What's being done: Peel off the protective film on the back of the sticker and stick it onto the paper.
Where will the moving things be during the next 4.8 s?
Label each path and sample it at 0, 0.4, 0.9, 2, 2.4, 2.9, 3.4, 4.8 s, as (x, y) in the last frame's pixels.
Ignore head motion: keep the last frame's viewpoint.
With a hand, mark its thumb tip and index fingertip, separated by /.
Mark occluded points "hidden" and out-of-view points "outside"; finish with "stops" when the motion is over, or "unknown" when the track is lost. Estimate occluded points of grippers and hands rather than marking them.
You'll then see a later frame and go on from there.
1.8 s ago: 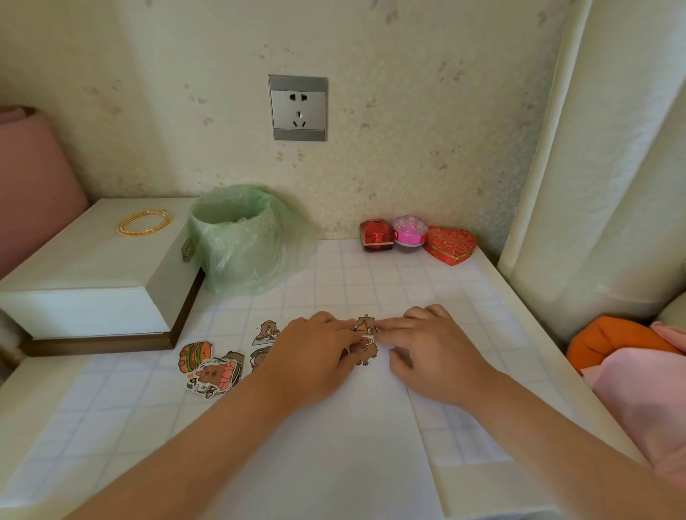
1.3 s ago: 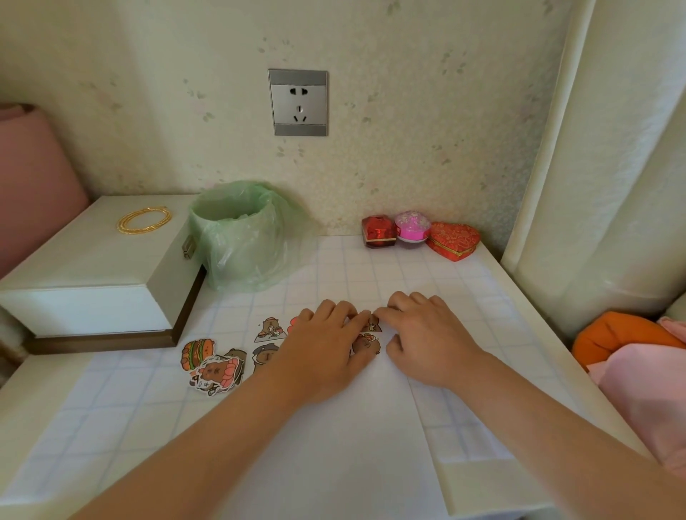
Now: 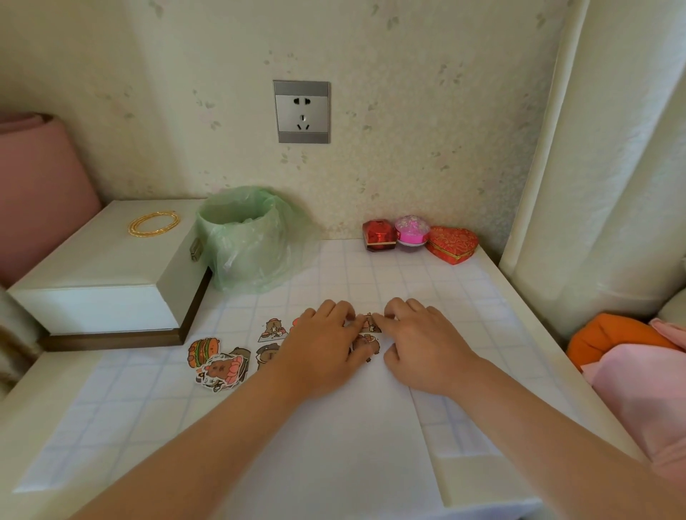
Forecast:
capybara on pink lotus sticker: (221, 370) (221, 370) (221, 370) (218, 329) (228, 321) (283, 296) (286, 300) (275, 281)
left hand: (373, 341)/(362, 324) (347, 333)/(349, 317) (203, 339)/(220, 330) (203, 335)/(203, 338) (222, 309)/(217, 322) (276, 278)/(277, 284) (294, 287)/(292, 287) (280, 264)/(282, 272)
right hand: (388, 343)/(373, 320) (371, 321)/(361, 315) (241, 355)/(232, 349) (204, 348)/(216, 346) (230, 325)/(230, 321) (288, 288)/(287, 284) (299, 284)/(295, 290) (292, 259)/(286, 273)

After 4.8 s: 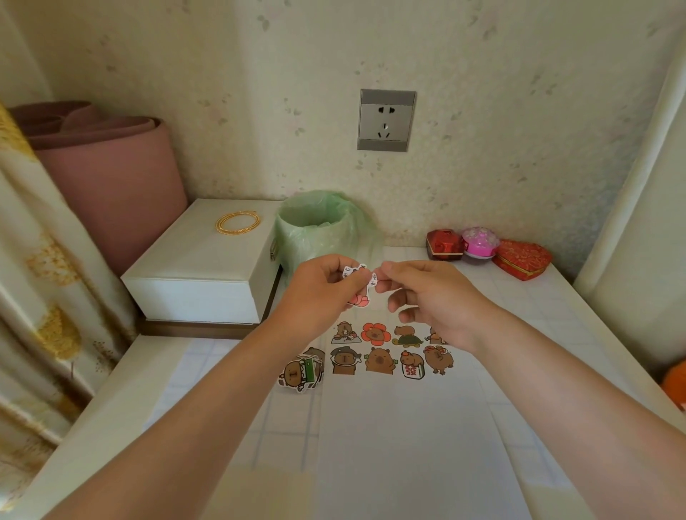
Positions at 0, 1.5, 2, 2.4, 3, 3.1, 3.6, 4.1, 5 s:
capybara on pink lotus sticker: (359, 286) (360, 284) (364, 288) (365, 286) (407, 339) (407, 339) (405, 337) (393, 311) (359, 293)
left hand: (368, 270)/(369, 278) (367, 271)/(368, 279) (373, 275)/(374, 282) (373, 270)/(361, 262) (358, 299)/(365, 300) (363, 317)/(370, 313) (380, 338)/(389, 329) (394, 303)/(390, 300) (369, 284)/(365, 274)
right hand: (380, 266)/(371, 279) (380, 269)/(373, 283) (382, 274)/(375, 291) (384, 272)/(378, 292) (403, 289)/(398, 295) (403, 312)/(403, 309) (405, 351)/(406, 338) (386, 312)/(397, 298) (377, 293)/(373, 298)

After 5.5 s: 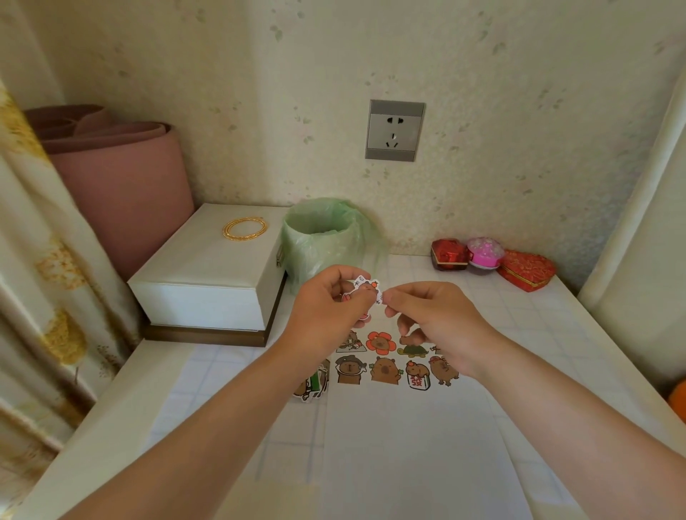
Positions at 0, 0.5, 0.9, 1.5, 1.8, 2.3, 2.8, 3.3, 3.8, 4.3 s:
capybara on pink lotus sticker: (362, 299) (368, 301) (369, 297) (370, 294) (374, 292) (375, 299) (372, 298) (355, 297) (292, 282) (253, 270)
white sticker backing film: hidden hidden hidden hidden hidden hidden hidden hidden (323, 274) (311, 225)
left hand: (373, 287)/(370, 278) (379, 291)/(377, 281) (379, 287)/(374, 273) (381, 285)/(375, 271) (381, 284)/(367, 264) (378, 295)/(384, 306) (369, 297)/(377, 307) (355, 293)/(361, 304) (279, 285)/(277, 299) (243, 278)/(252, 291)
right hand: (382, 294)/(380, 302) (394, 295)/(385, 310) (389, 289)/(384, 305) (394, 291)/(388, 306) (392, 287)/(384, 300) (386, 293)/(377, 307) (383, 292)/(376, 304) (360, 291)/(356, 298) (341, 268)/(334, 273) (313, 210)/(309, 214)

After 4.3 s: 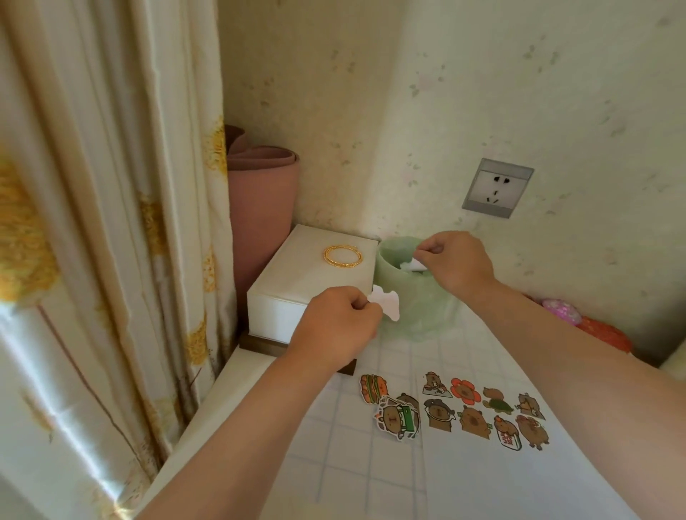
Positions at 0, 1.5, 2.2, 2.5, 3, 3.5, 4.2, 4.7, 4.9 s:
capybara on pink lotus sticker: (385, 303) (467, 396) (478, 413) (496, 395) (486, 423) (460, 451) stops
left hand: (369, 309)/(373, 323) (469, 395)/(455, 400) (459, 420)/(447, 398) (475, 491)/(467, 419) (459, 440)/(451, 379) (469, 490)/(454, 399) (466, 489)/(443, 397) (461, 489)/(456, 454) (459, 485)/(456, 452)
right hand: (417, 250)/(414, 253) (481, 396)/(478, 407) (507, 410)/(502, 419) (529, 396)/(522, 396) (506, 421)/(502, 424) (470, 442)/(480, 452) (457, 432)/(472, 447) (454, 435)/(467, 433) (456, 433)/(466, 416)

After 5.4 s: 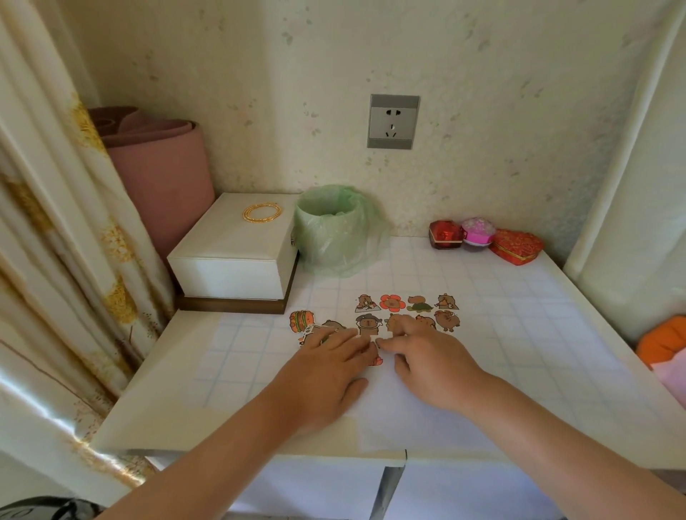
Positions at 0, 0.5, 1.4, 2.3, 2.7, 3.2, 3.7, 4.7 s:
hamburger sticker: (301, 321) (301, 321) (301, 321) (301, 321) (301, 320) (302, 319) (297, 323) (284, 301)
left hand: (362, 377)/(371, 355) (365, 380)/(375, 365) (379, 382)/(377, 335) (377, 381)/(368, 328) (320, 313)/(332, 290) (315, 343)/(316, 326) (291, 338)/(294, 321) (274, 301)/(272, 299)
right hand: (396, 349)/(372, 339) (402, 368)/(381, 363) (399, 363)/(388, 356) (372, 388)/(368, 337) (364, 337)/(352, 322) (315, 338)/(319, 332) (295, 320)/(304, 315) (294, 291)/(291, 292)

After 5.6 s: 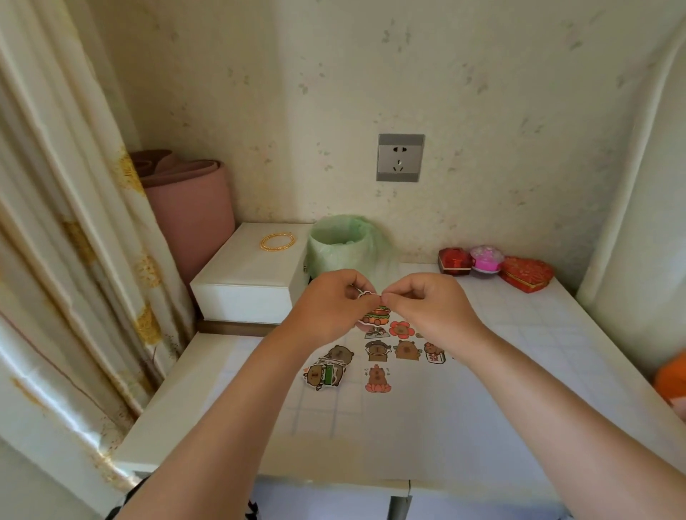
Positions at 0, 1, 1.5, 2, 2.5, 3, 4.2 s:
hamburger sticker: (374, 310) (376, 295) (373, 293) (375, 294) (378, 297) (378, 297) (379, 292)
left hand: (381, 298)/(374, 299) (382, 284)/(387, 281) (381, 281)/(386, 276) (383, 285)/(390, 277) (386, 289)/(392, 282) (387, 289)/(395, 281) (388, 282)/(394, 272)
right hand: (384, 294)/(382, 297) (392, 287)/(388, 299) (392, 283)/(385, 298) (394, 286)/(388, 300) (396, 291)/(389, 307) (396, 291)/(391, 300) (401, 284)/(394, 302)

